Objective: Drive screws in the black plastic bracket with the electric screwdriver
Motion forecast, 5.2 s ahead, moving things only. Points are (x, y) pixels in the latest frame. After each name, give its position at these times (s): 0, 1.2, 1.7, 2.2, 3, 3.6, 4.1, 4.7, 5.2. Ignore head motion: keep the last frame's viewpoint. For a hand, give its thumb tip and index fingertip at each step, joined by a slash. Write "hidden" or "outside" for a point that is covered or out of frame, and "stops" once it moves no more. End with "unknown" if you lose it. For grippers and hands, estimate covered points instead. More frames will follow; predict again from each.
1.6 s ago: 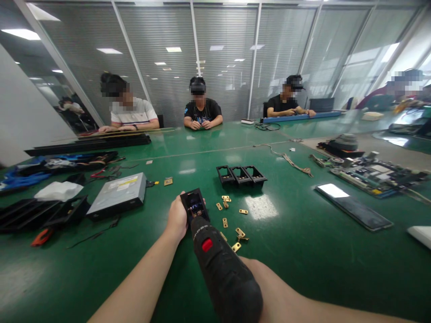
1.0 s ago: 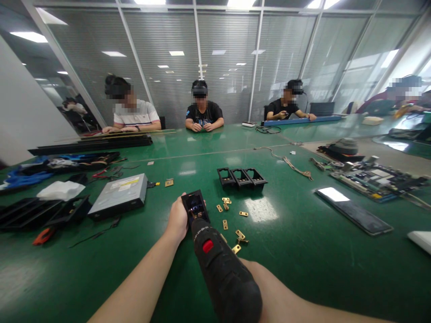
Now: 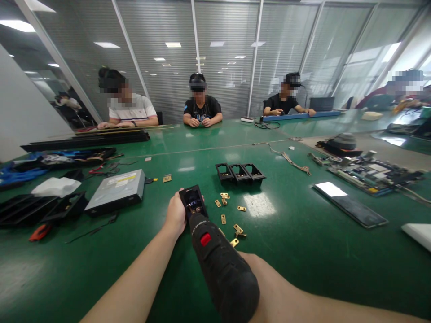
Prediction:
right hand: outside/(213, 293) outside/(211, 292) outside/(201, 280) outside/(233, 304) outside/(233, 304) outside/(233, 304) outside/(236, 308) outside/(236, 307) outside/(232, 301)

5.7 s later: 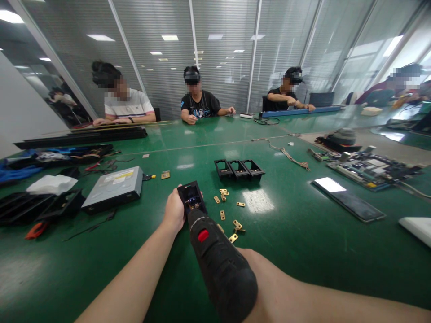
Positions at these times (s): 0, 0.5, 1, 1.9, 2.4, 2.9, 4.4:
right hand: outside/(232, 299) outside/(233, 299) outside/(229, 300) outside/(229, 298) outside/(216, 292) outside/(211, 286) outside/(238, 300)

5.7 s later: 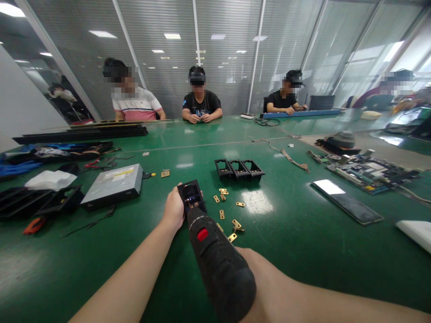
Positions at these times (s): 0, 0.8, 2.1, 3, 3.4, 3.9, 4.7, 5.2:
right hand: outside/(231, 299) outside/(234, 301) outside/(227, 299) outside/(210, 289) outside/(202, 283) unknown

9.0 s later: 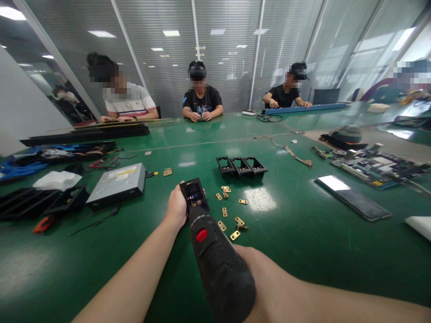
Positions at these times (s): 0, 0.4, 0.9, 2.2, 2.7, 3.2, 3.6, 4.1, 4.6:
right hand: outside/(213, 285) outside/(215, 285) outside/(213, 290) outside/(216, 289) outside/(206, 284) outside/(205, 279) outside/(207, 284) outside/(203, 279) outside/(206, 281)

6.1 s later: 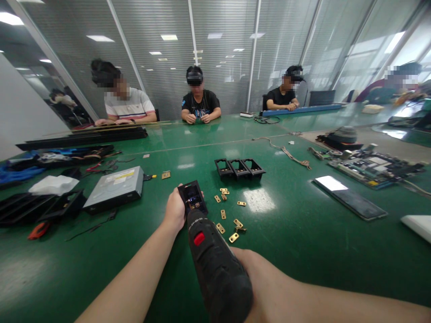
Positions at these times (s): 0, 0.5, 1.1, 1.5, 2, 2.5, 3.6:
right hand: outside/(207, 286) outside/(207, 287) outside/(204, 283) outside/(207, 283) outside/(198, 280) outside/(203, 283) outside/(203, 285)

